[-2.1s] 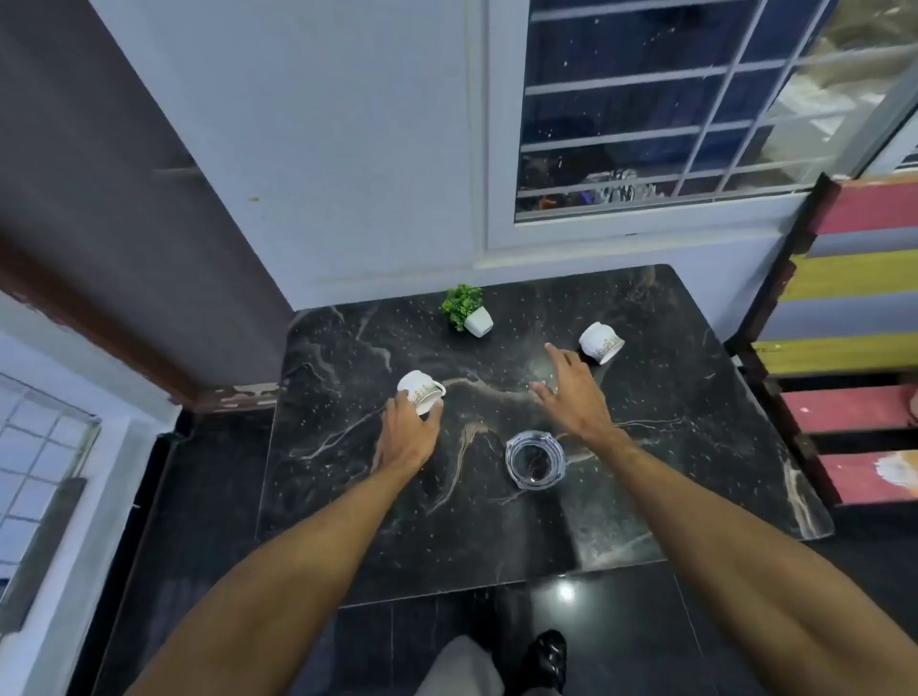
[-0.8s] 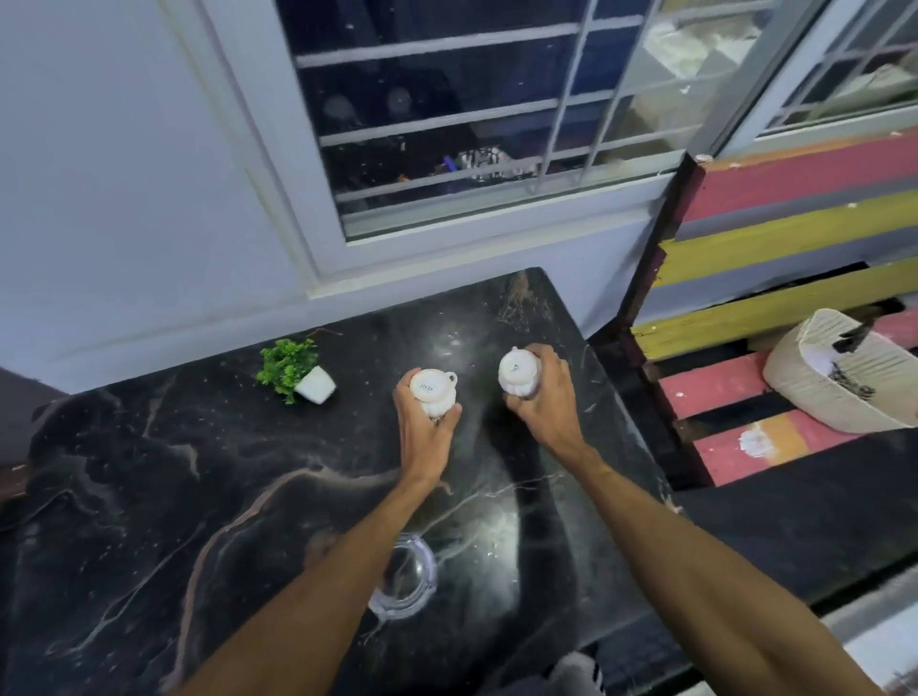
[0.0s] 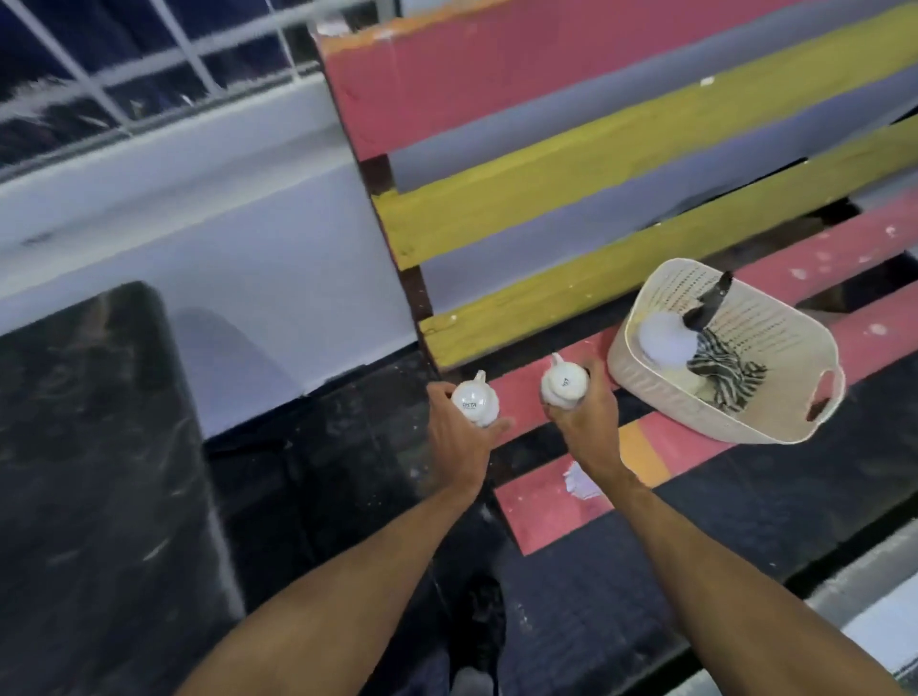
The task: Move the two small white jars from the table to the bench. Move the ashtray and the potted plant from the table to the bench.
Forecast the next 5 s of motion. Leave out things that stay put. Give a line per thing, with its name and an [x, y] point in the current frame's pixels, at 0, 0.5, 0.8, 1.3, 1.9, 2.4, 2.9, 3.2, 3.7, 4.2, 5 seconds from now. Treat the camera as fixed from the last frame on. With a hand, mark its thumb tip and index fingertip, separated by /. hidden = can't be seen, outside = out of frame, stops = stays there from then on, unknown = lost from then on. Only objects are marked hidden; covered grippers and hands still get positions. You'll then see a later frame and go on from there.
clear glass ashtray: outside outside outside outside outside outside outside outside [371, 548] [624, 477] [615, 473]
small green plant in white pot: outside outside outside outside outside outside outside outside [205, 537] [548, 487] [553, 500]
left hand: [517, 419]/[460, 394] [522, 416]/[474, 394] [523, 423]/[464, 382] [258, 492]/[211, 449] outside outside outside outside [221, 619]/[184, 527] [557, 522]/[541, 476] [571, 547]/[526, 487]
right hand: [544, 401]/[569, 373] [545, 404]/[562, 366] [545, 415]/[569, 361] [289, 463]/[303, 398] outside outside outside outside [414, 575]/[401, 589] [670, 500]/[663, 494] [648, 487]/[668, 476]

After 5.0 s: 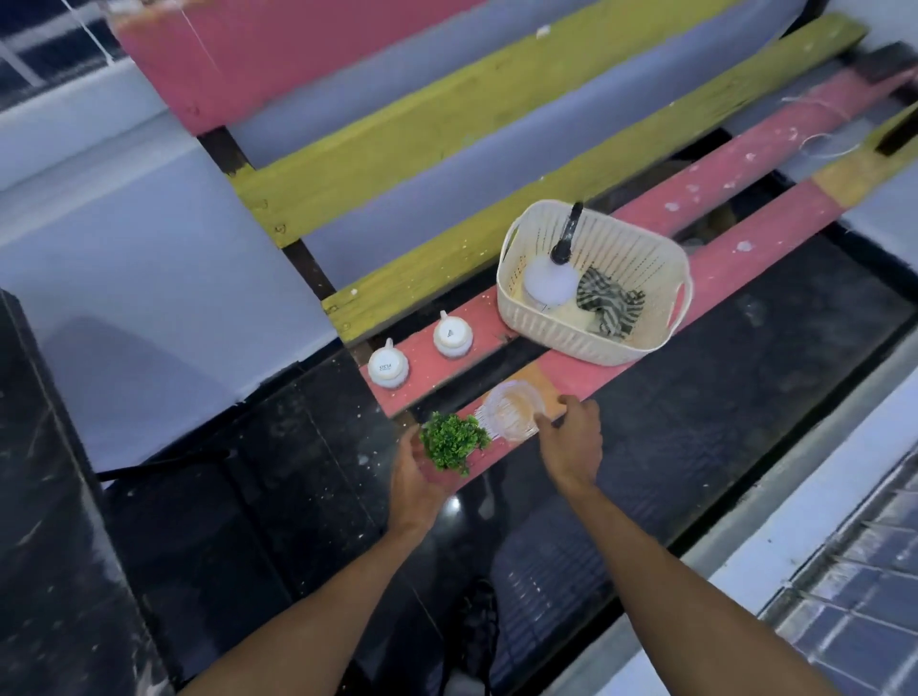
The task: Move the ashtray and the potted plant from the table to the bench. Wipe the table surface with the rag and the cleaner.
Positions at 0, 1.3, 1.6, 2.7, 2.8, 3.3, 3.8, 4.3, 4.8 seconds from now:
white spray bottle with black nozzle: [554, 273] [564, 269] [559, 249] outside outside outside outside outside outside
black and white striped rag: [610, 303] [599, 290] [599, 261] outside outside outside outside outside outside
left hand: [470, 479]/[427, 434] [578, 263]/[568, 261] [572, 227]/[567, 230] outside outside outside outside outside outside
right hand: [538, 413]/[557, 401] [611, 306]/[604, 288] [614, 284]/[600, 278] outside outside outside outside outside outside

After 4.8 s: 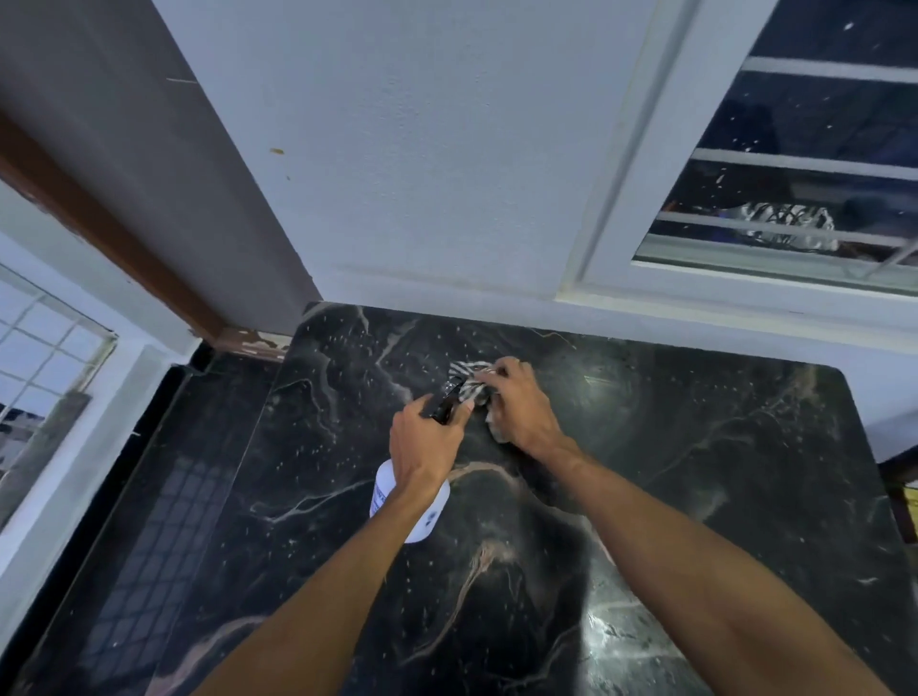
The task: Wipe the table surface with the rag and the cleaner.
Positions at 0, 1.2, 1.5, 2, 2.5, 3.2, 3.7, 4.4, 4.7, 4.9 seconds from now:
white spray bottle with black nozzle: [415, 482] [711, 539] [683, 524] [609, 547] [394, 543] [251, 479] [236, 462] [327, 585] [377, 652] [355, 677]
black and white striped rag: [475, 386] [787, 404] [697, 403] [689, 404] [535, 409] [380, 351] [296, 335] [549, 407] [504, 468] [491, 438]
left hand: [469, 400]/[453, 425] [749, 454]/[744, 487] [720, 439]/[707, 476] [641, 446]/[632, 488] [441, 443]/[429, 480] [285, 386]/[291, 407] [266, 372]/[267, 385] [397, 482]/[377, 513] [430, 527]/[418, 564] [397, 541]/[387, 578]
right hand: [504, 401]/[480, 376] [812, 424]/[792, 393] [731, 419]/[698, 392] [712, 422]/[689, 398] [555, 435]/[539, 409] [399, 365]/[385, 342] [319, 347]/[299, 327] [571, 427]/[557, 397] [539, 489]/[507, 458] [509, 468]/[488, 438]

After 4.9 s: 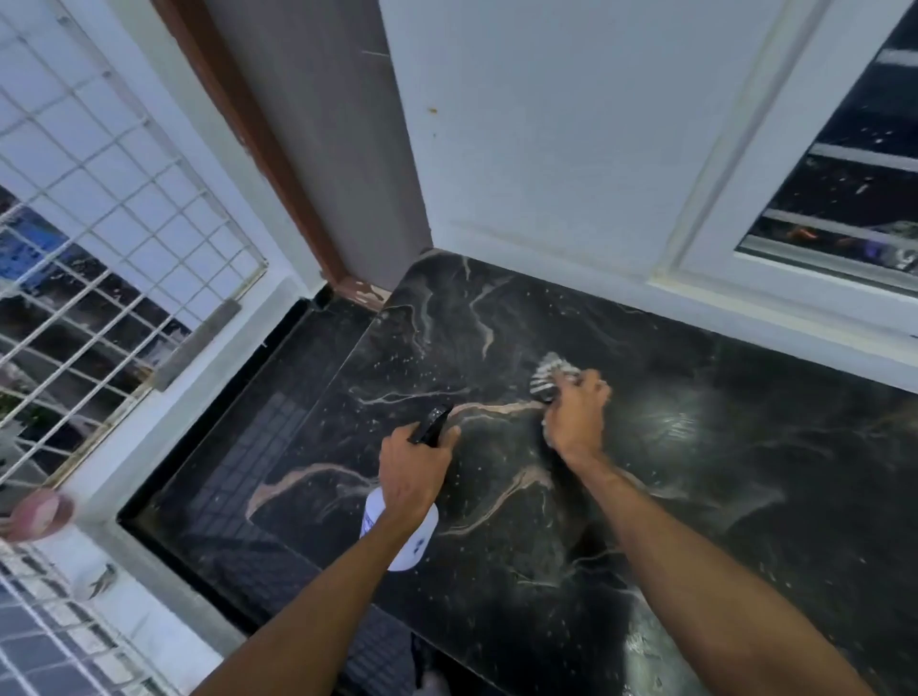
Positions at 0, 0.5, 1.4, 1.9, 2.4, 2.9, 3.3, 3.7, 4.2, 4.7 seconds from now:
white spray bottle with black nozzle: [403, 509] [311, 478] [308, 499] [342, 581] [269, 611] [209, 605] [210, 639] [220, 687] outside outside
black and white striped rag: [552, 382] [421, 366] [504, 412] [544, 439] [427, 418] [328, 409] [362, 446] [322, 518] [258, 487] [493, 551]
left hand: [456, 426]/[443, 449] [359, 400]/[347, 426] [375, 426]/[359, 449] [407, 489]/[396, 510] [320, 506]/[309, 530] [269, 512]/[241, 552] [278, 537]/[247, 580] [279, 567]/[249, 614] [233, 578]/[199, 632] [366, 610]/[336, 664]
right hand: [563, 410]/[550, 382] [446, 376]/[427, 361] [516, 440]/[510, 413] [557, 463]/[551, 432] [438, 440]/[427, 413] [346, 421]/[329, 399] [378, 466]/[363, 436] [351, 526]/[319, 506] [285, 507]/[257, 486] [512, 582]/[496, 540]

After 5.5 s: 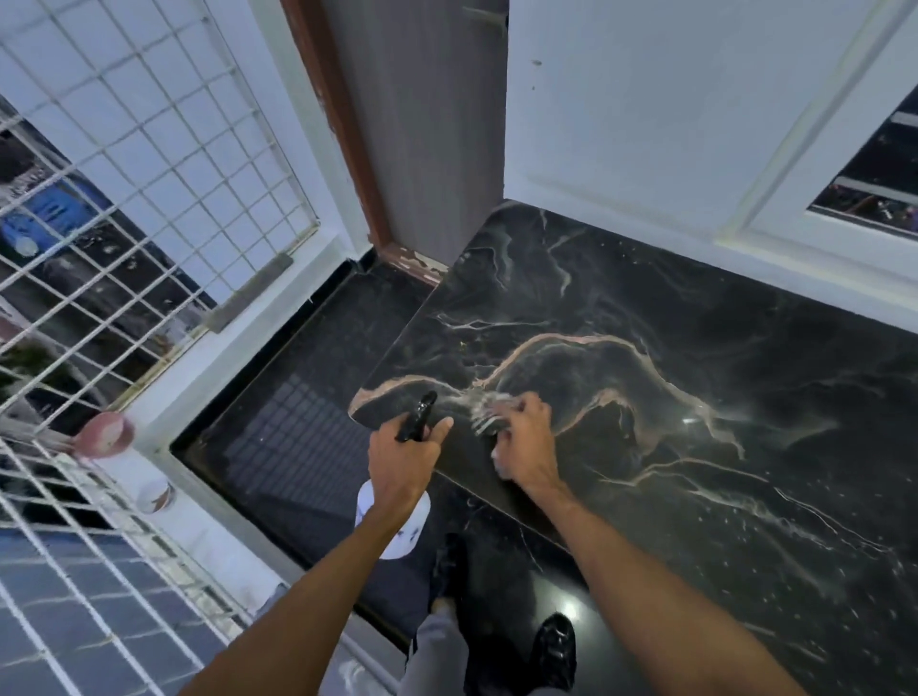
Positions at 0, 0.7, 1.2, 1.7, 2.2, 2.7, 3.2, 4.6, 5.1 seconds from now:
white spray bottle with black nozzle: [394, 499] [361, 357] [398, 317] [446, 289] [451, 262] [448, 249] [527, 289] [476, 356] [372, 367]
black and white striped rag: [492, 418] [453, 304] [472, 269] [543, 234] [519, 215] [517, 225] [673, 294] [628, 316] [456, 307]
left hand: [449, 419]/[427, 450] [415, 302]/[397, 323] [451, 268]/[435, 286] [491, 244]/[480, 254] [498, 220]/[485, 232] [499, 205]/[486, 219] [586, 248]/[569, 263] [533, 300]/[514, 317] [425, 309]/[406, 328]
right hand: [513, 436]/[491, 408] [468, 320]/[453, 299] [485, 291]/[474, 266] [546, 252]/[546, 233] [527, 227]/[520, 212] [533, 243]/[523, 219] [685, 309]/[681, 292] [635, 337]/[631, 315] [475, 328]/[456, 304]

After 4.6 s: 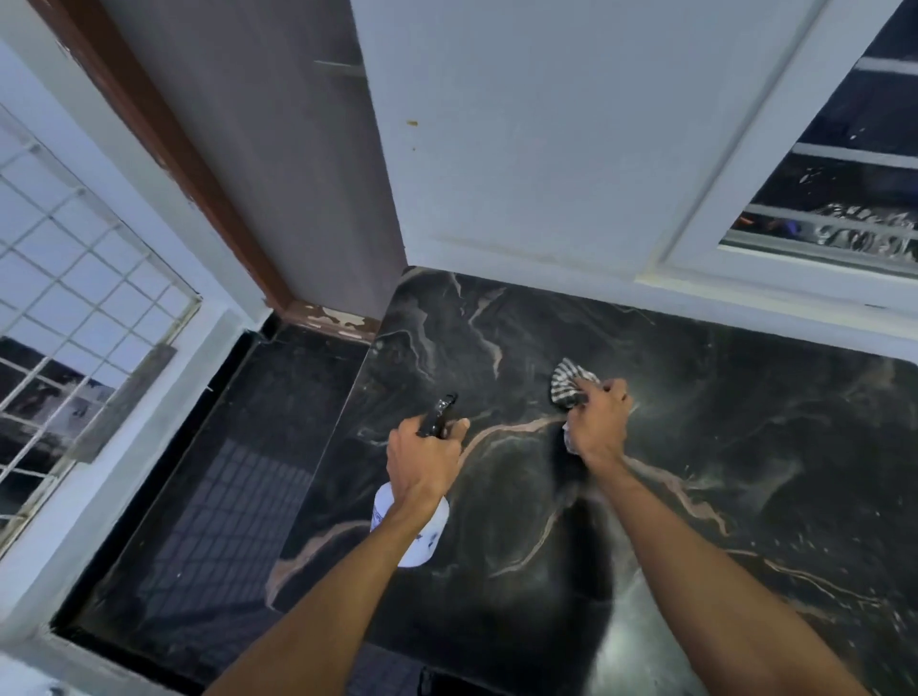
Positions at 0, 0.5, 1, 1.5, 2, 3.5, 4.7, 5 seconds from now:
white spray bottle with black nozzle: [413, 504] [278, 564] [315, 490] [394, 478] [389, 401] [653, 418] [755, 439] [708, 485]
black and white striped rag: [571, 389] [376, 424] [415, 352] [530, 383] [550, 322] [707, 329] [885, 390] [864, 422]
left hand: [467, 414]/[448, 438] [336, 457]/[315, 495] [364, 403]/[347, 434] [446, 393]/[435, 422] [436, 326]/[424, 350] [690, 355]/[684, 380] [809, 388]/[790, 407] [762, 426]/[753, 450]
right hand: [585, 414]/[574, 387] [405, 445]/[376, 419] [430, 377]/[413, 344] [547, 410]/[530, 379] [558, 348]/[553, 326] [718, 356]/[708, 322] [897, 418]/[888, 381] [884, 446]/[865, 412]

